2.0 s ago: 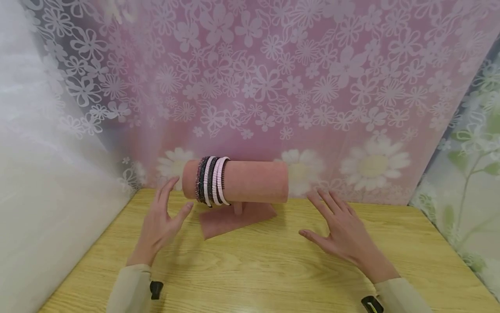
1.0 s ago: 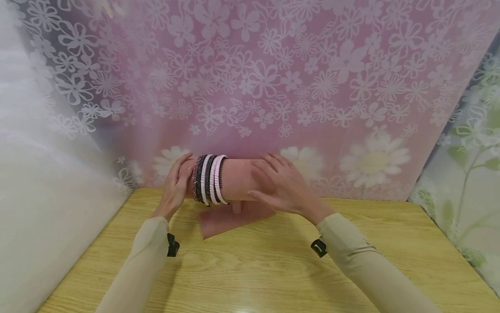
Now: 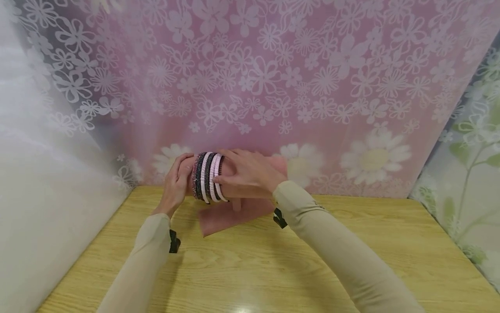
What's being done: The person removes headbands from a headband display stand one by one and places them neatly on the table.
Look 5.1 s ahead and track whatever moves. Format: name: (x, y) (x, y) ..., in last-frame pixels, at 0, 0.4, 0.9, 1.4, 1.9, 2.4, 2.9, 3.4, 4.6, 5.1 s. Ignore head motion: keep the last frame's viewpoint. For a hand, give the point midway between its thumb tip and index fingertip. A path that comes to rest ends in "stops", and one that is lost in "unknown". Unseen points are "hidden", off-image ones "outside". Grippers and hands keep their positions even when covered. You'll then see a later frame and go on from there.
pale pink toothed headband: (217, 176) (217, 176) (219, 176) (225, 176) (236, 177) (243, 178) (250, 177) (260, 178) (278, 177) (280, 175)
right hand: (222, 166) (223, 167) (224, 167) (230, 168) (240, 169) (247, 169) (254, 169) (263, 170) (281, 170) (284, 172)

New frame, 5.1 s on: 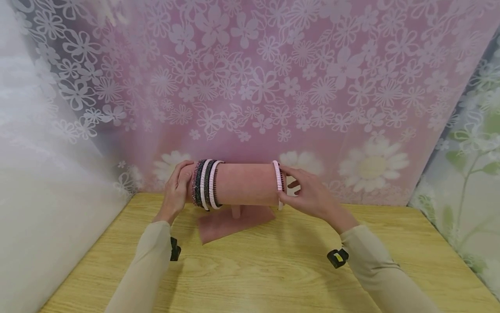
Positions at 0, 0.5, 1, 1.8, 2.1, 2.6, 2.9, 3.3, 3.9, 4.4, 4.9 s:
pale pink toothed headband: (279, 183) (282, 182) (284, 181) (297, 181) (305, 185) (323, 195) (332, 200) (342, 205) (356, 214) (372, 218) (382, 219)
right hand: (283, 179) (287, 183) (290, 185) (306, 190) (314, 195) (331, 208) (340, 213) (350, 219) (362, 227) (376, 233) (388, 233)

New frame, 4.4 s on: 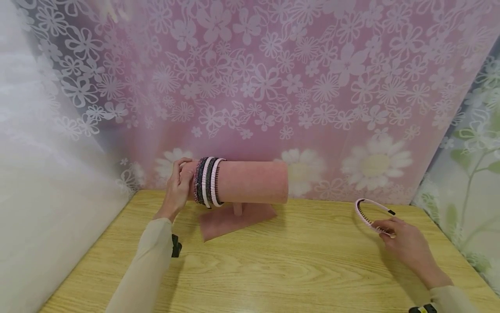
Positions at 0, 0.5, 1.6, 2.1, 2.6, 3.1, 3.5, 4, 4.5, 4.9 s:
pale pink toothed headband: (374, 217) (385, 217) (403, 221) stops
right hand: (379, 231) (391, 231) (413, 236) (412, 239) (400, 227) (381, 217) (364, 209) (342, 201) (321, 203) (303, 203)

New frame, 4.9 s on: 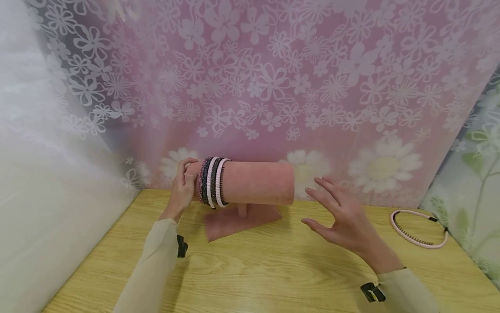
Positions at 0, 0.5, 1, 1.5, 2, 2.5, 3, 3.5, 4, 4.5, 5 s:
pale pink toothed headband: (219, 182) (219, 182) (219, 182) (219, 182) (219, 182) (219, 182) (219, 182) (219, 181) (221, 181) (227, 180) (230, 181)
right hand: (310, 205) (291, 203) (270, 200) (255, 196) (241, 193) (231, 192) (226, 192) (226, 189) (230, 183) (231, 179) (235, 175)

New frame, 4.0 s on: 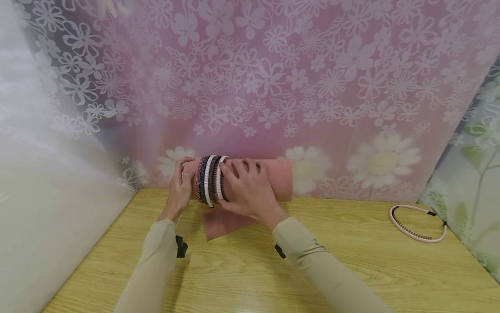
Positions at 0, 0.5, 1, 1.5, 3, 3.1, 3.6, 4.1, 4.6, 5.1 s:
pale pink toothed headband: (219, 179) (224, 178) (228, 179) (232, 179) (246, 181) (247, 181) (256, 181) (264, 181) (271, 181) (278, 181)
right hand: (227, 181) (229, 177) (233, 172) (238, 167) (249, 171) (250, 171) unknown

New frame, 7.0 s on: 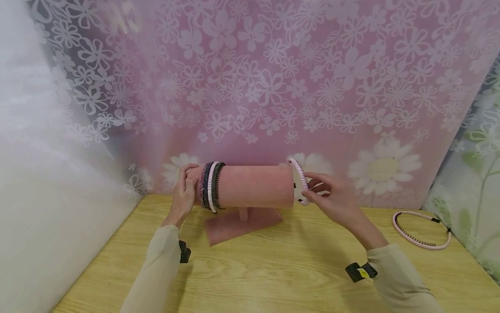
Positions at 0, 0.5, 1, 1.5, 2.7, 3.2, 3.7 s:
pale pink toothed headband: (300, 180) (315, 184) (330, 193) (338, 202) (358, 216) (366, 222) (368, 225)
right hand: (307, 184) (325, 192) (338, 201) (344, 212) (353, 227) (356, 232) (359, 235)

